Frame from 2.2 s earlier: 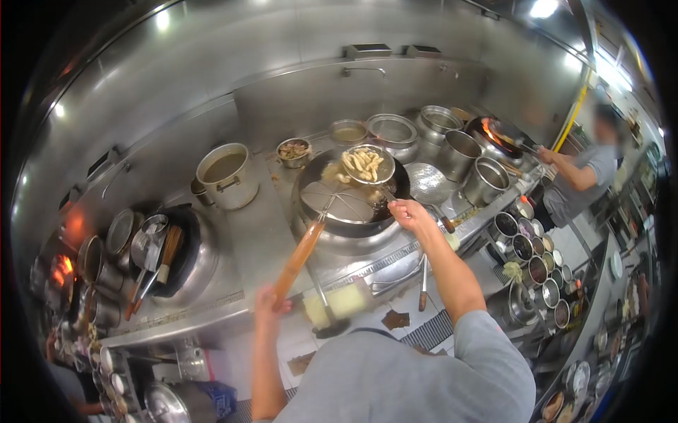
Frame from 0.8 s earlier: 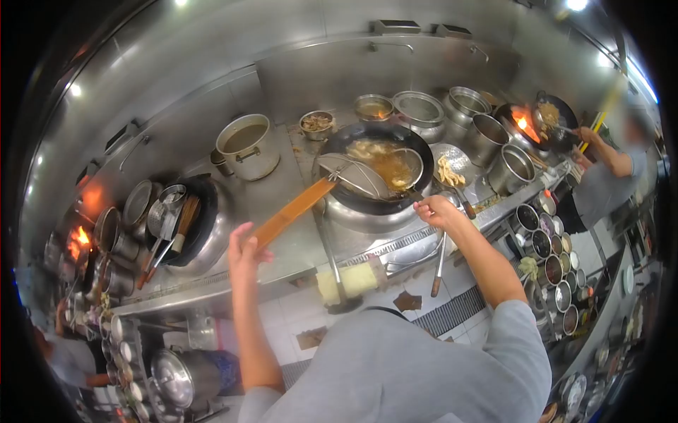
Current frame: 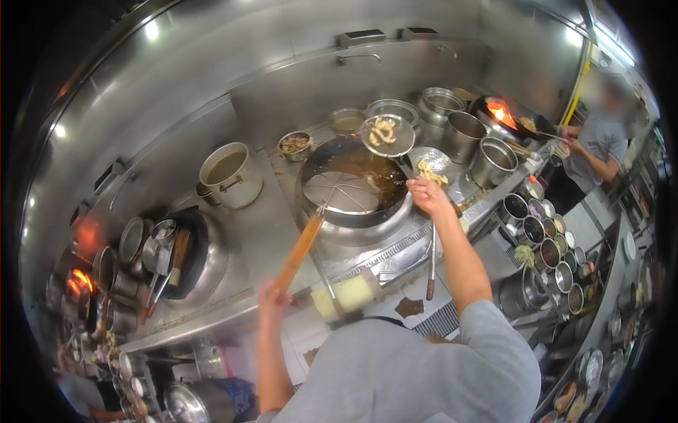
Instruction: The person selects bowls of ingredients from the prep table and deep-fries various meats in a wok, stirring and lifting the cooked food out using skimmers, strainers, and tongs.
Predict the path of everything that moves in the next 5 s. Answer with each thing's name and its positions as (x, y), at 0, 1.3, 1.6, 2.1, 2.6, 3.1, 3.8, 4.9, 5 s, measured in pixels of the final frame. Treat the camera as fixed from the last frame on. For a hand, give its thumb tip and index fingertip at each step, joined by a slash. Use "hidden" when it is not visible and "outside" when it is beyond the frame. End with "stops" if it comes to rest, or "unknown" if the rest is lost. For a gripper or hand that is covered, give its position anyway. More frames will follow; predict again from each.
small round mesh strainer: (388, 136) (354, 166) (363, 145) (438, 148) (466, 126) (471, 120) stops
perforated steel scoop with short handle: (430, 168) (430, 168) (430, 168) (430, 168) (430, 168) (436, 169) (497, 219) hidden hidden
left hand: (274, 288)/(272, 279) (249, 275)/(245, 263) (270, 286)/(266, 276) (269, 282)/(265, 275) (274, 292)/(272, 287) (267, 292)/(272, 288) (312, 307)/(318, 302) (479, 347)/(473, 345) (468, 349)/(462, 347)
right hand: (414, 179)/(414, 180) (377, 195)/(376, 195) (387, 177)/(387, 179) (460, 181)/(462, 170) (476, 137)/(476, 138) (450, 202)/(450, 205) (499, 269)/(500, 271) unknown

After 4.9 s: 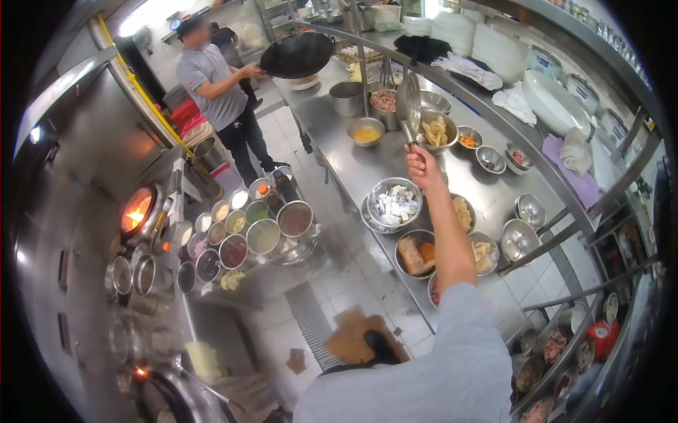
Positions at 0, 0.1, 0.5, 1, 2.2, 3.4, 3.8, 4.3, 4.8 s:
perforated steel scoop with short handle: (409, 104) (391, 99) (214, 220) (161, 354) (152, 340) stops
steel bowl for red meat strips: (435, 290) (435, 290) (435, 290) (435, 290) (435, 290) (448, 289) (374, 343) (255, 373) (240, 356)
left hand: (293, 387)/(294, 385) (294, 395)/(295, 393) outside outside outside/(241, 421) (428, 297)/(427, 300) (352, 329)/(348, 330) (254, 386)/(252, 382) (242, 365)/(242, 361)
right hand: (415, 145)/(410, 146) (404, 149)/(398, 150) (266, 267)/(266, 261) (171, 366)/(173, 365) (366, 374)/(365, 367) (467, 298)/(470, 289) (387, 329)/(378, 319) (307, 296)/(306, 278) (328, 186)/(339, 181)

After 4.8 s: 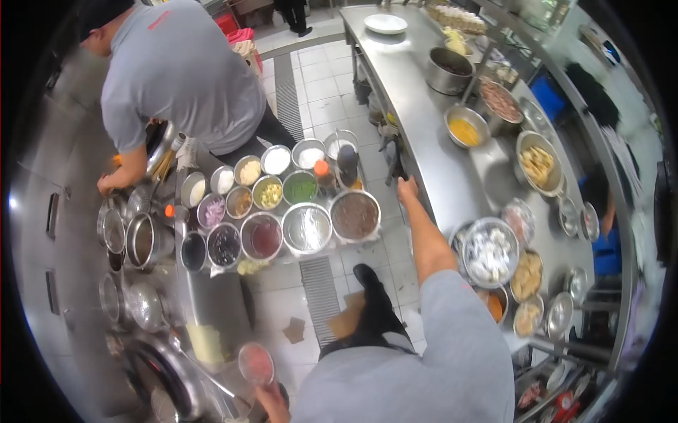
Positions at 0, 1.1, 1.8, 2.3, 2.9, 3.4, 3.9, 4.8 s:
steel bowl for red meat strips: (256, 365) (272, 383) outside outside outside outside outside outside
long metal tongs with black grips: (396, 161) hidden (157, 374) outside outside (129, 422) outside (139, 413)
left hand: (260, 378)/(258, 371) (276, 399)/(271, 393) outside outside outside outside outside outside
right hand: (398, 175)/(411, 172) (384, 223)/(386, 213) (180, 388)/(168, 365) outside outside outside/(125, 415) outside/(127, 420) (143, 414)/(134, 406)

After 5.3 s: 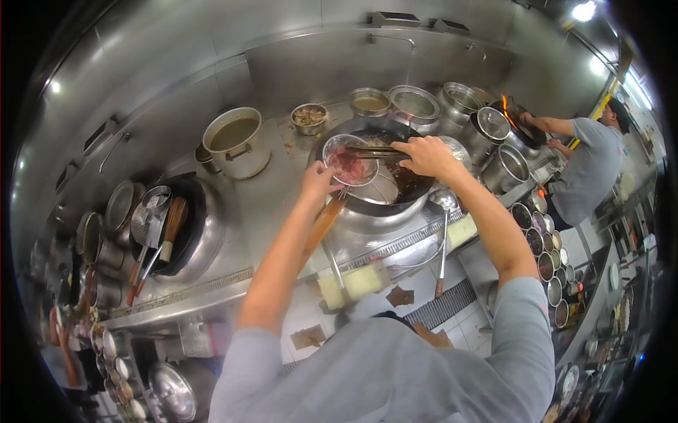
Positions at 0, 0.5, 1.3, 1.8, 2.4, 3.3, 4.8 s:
steel bowl for red meat strips: (350, 161) (335, 162) (349, 159) (347, 159) (348, 150) (326, 168) (558, 336)
long metal tongs with black grips: (376, 152) (399, 146) (395, 154) (417, 142) (383, 162) (414, 140) (540, 365)
left hand: (331, 166)/(327, 169) (321, 169)/(320, 169) (336, 165)/(332, 170) (336, 158)/(332, 168) (332, 160)/(328, 165) (310, 179)/(307, 184) (549, 319)/(548, 316)
right hand: (407, 161)/(400, 141) (415, 150)/(414, 138) (421, 162)/(413, 142) (433, 152)/(429, 136) (418, 172)/(412, 147) (424, 157)/(427, 146) (535, 377)/(534, 369)

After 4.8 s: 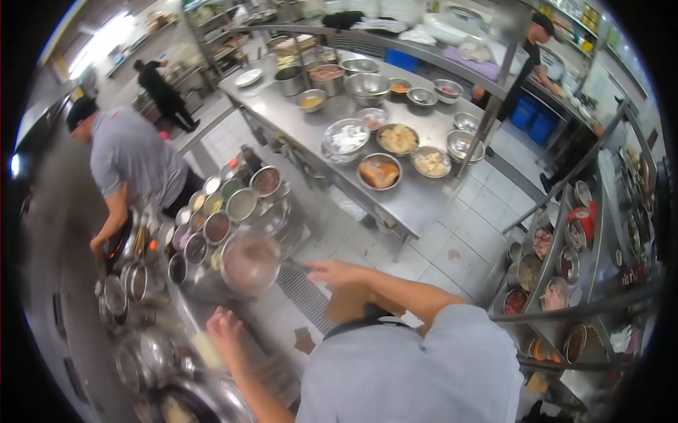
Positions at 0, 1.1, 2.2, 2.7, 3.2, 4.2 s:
steel bowl for red meat strips: (251, 263) (411, 104) hidden hidden hidden hidden
long metal tongs with black grips: (298, 268) (437, 143) (440, 177) (444, 175) (419, 138) (282, 365)
steel bowl of pale pink meat: (372, 118) (372, 118) (372, 118) (359, 121) (349, 136) hidden
left hand: (222, 320)/(222, 315) (301, 194)/(301, 192) (350, 144)/(349, 147) (348, 127)/(348, 132) (327, 159)/(328, 163) (371, 413)/(370, 414)
right hand: (312, 277)/(308, 265) (426, 162)/(430, 165) (429, 199)/(434, 196) (432, 193)/(439, 191) (418, 163)/(427, 152) (301, 354)/(290, 349)

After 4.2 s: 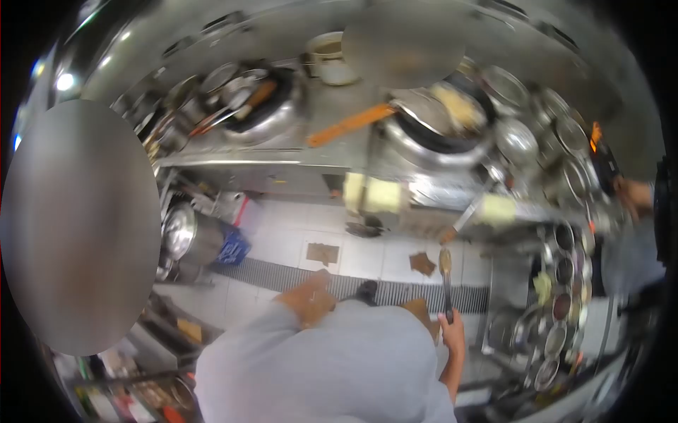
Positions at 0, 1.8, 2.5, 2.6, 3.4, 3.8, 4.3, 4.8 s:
long metal tongs with black grips: (447, 286) hidden (215, 72) (212, 80) (220, 73) (214, 64) (220, 84) (232, 118)

